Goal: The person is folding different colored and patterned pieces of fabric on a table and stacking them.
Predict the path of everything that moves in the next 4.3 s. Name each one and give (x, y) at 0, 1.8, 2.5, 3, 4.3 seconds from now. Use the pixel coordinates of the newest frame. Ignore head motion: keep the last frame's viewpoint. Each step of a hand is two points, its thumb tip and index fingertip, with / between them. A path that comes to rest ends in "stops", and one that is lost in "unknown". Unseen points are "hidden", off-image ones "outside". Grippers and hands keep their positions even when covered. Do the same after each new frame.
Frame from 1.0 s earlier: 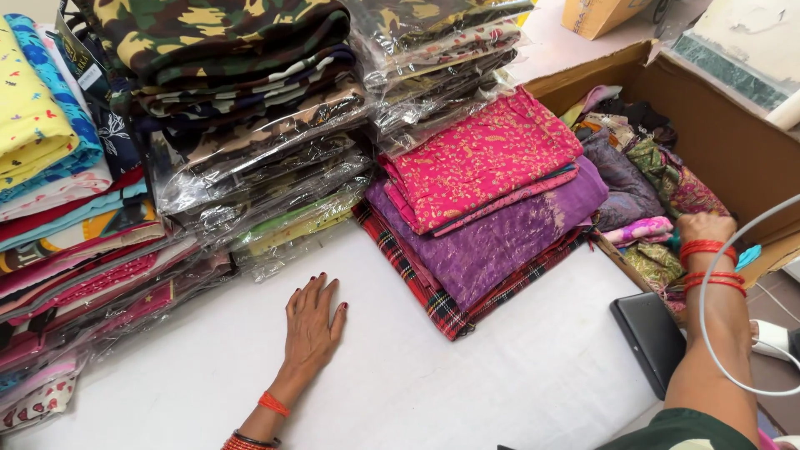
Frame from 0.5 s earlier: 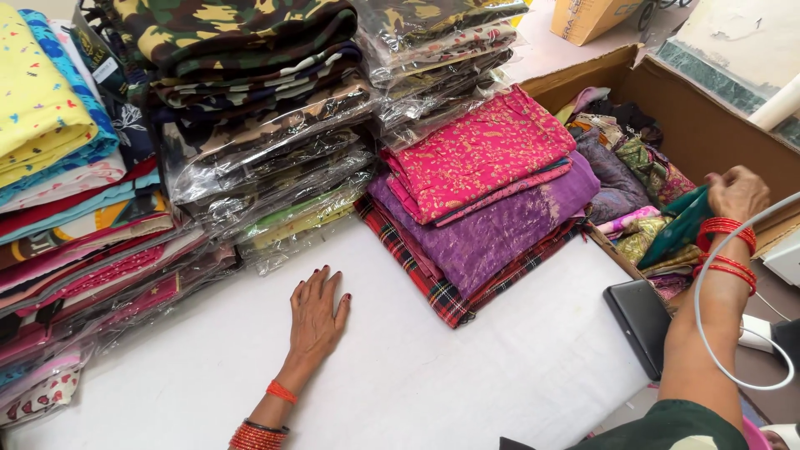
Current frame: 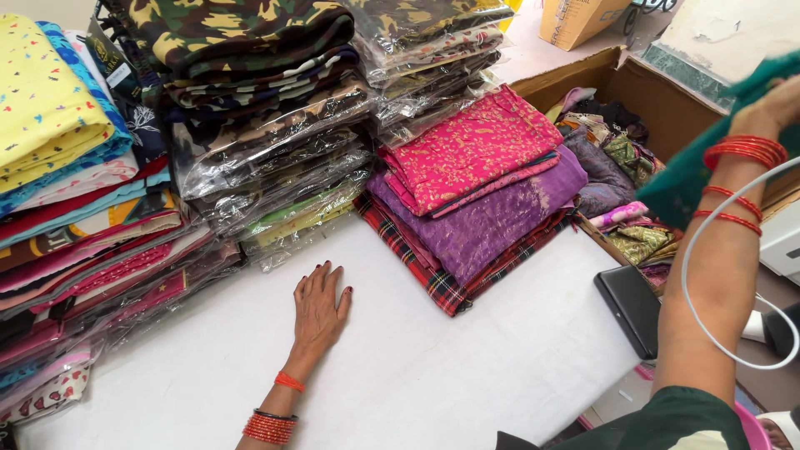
teal patterned fabric: (700, 162) (184, 267) (300, 395) (308, 372) outside
right hand: (782, 63)/(780, 69) (385, 234)/(388, 204) (438, 405)/(421, 381) outside (366, 351)/(344, 290)

